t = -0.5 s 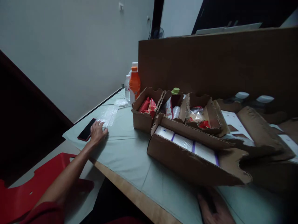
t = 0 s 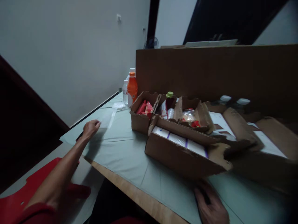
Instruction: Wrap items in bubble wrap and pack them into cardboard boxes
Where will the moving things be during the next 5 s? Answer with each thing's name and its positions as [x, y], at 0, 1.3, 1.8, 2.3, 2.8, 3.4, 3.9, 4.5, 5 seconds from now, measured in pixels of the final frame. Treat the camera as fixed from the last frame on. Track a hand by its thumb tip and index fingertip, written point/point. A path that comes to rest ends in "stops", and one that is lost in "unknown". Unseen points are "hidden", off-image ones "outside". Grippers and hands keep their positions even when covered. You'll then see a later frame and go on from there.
cardboard box of white and purple packs: [184, 148] [177, 148] [178, 149] [178, 149] [178, 149] [178, 149] [178, 149] [178, 149] [174, 151]
large bubble wrap sheet: [103, 118] [167, 188] [169, 188] [169, 189] [171, 193] [177, 132] [175, 139] [182, 139] [174, 144]
left hand: [98, 123]/[98, 125] [150, 153]/[149, 146] [150, 179]/[157, 171] [145, 177]/[148, 171] [148, 177]/[147, 180] [153, 126]/[149, 127] [154, 135]/[151, 131] [149, 131]/[147, 125] [155, 158]/[148, 145]
right hand: [194, 185]/[193, 179] [192, 176]/[191, 166] [188, 193]/[180, 178] [227, 223]/[220, 210] [198, 207]/[196, 197] [205, 140]/[204, 139] [200, 147]/[200, 148] [247, 149]/[231, 149] [194, 170]/[205, 154]

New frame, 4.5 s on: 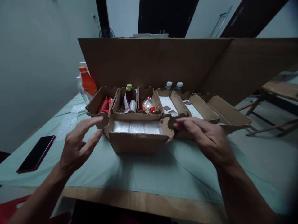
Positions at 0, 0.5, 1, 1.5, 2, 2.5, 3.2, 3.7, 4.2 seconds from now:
cardboard box of white and purple packs: [138, 135] [138, 139] [151, 144] [60, 155] [62, 149] [79, 113] stops
large bubble wrap sheet: [138, 128] [138, 133] [146, 135] [55, 148] [56, 145] [82, 103] stops
left hand: [104, 129]/[104, 122] [123, 151]/[116, 141] [125, 157]/[117, 142] [60, 177]/[35, 173] [73, 169]/[35, 170] [89, 135]/[79, 129] [96, 159]/[96, 153] [92, 160]/[93, 155] unknown
right hand: [179, 122]/[172, 125] [155, 150]/[161, 133] [163, 154]/[166, 142] [91, 139]/[92, 123] [102, 151]/[98, 147] [102, 151]/[98, 149] [99, 154]/[98, 151] [128, 173]/[128, 163] [166, 164]/[165, 156]

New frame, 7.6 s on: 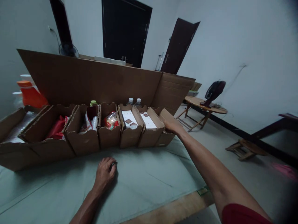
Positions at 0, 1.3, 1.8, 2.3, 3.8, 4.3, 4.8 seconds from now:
bubble wrap piece with curled edge: hidden [90, 184] [77, 188] [75, 187] [82, 187] [84, 179] [85, 188]
small bubble wrap piece: hidden hidden hidden [152, 123] [68, 182] hidden hidden
small bubble wrap piece: hidden hidden hidden hidden [129, 125] [62, 186] [68, 185]
left hand: [114, 164]/[117, 163] [86, 182]/[86, 170] [65, 178]/[60, 172] [59, 184]/[60, 172] [57, 191]/[62, 168] [65, 182]/[64, 174] [65, 183]/[64, 168]
right hand: [159, 122]/[160, 120] [146, 150]/[144, 150] [147, 130]/[148, 132] [156, 114]/[159, 119] [128, 116]/[134, 121] [71, 205]/[65, 202] unknown

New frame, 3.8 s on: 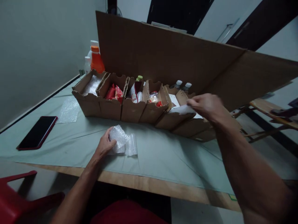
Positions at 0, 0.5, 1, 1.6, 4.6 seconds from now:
small bubble wrap piece: [182, 110] [118, 139] [119, 140] [118, 138] hidden
folded bubble wrap piece: hidden hidden hidden [155, 103] [68, 111]
left hand: [114, 141]/[115, 127] [120, 137]/[116, 132] [119, 138]/[116, 128] [119, 137]/[115, 127] [64, 108]/[41, 103]
right hand: [186, 100]/[188, 107] [126, 153]/[121, 149] unknown

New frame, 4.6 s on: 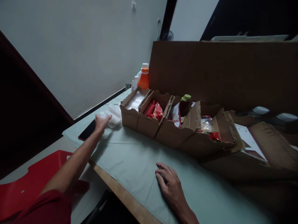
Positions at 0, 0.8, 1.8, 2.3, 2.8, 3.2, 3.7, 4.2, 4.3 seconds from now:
large bubble wrap sheet: [136, 101] [136, 101] [136, 101] [136, 101] [135, 102] [135, 103] [134, 104] [102, 119] [102, 121]
folded bubble wrap piece: [111, 119] [106, 130] stops
small bubble wrap piece: hidden hidden hidden hidden [100, 99] [111, 104] stops
left hand: [110, 117]/[98, 110] [124, 139]/[125, 133] [137, 141]/[139, 141] [137, 141]/[139, 142] [137, 142]/[139, 142] [137, 144]/[139, 144] [136, 142]/[139, 142] stops
right hand: [159, 172]/[155, 173] [165, 176]/[160, 173] [170, 107]/[166, 110] [151, 119]/[148, 121] [105, 95]/[105, 100] [118, 102]/[121, 104] [136, 99]/[136, 100] [104, 121]/[102, 115] [108, 123]/[107, 116]

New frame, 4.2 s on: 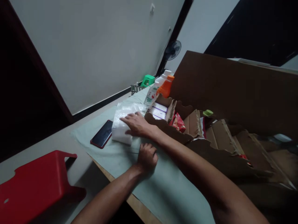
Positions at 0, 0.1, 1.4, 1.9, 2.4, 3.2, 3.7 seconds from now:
large bubble wrap sheet: [122, 126] [121, 128] [117, 129] [112, 133] [112, 133] hidden hidden
right hand: [126, 129]/[123, 121] [130, 132]/[128, 123] [125, 139]/[117, 129] [131, 137]/[130, 126] [144, 151]/[141, 144] outside outside

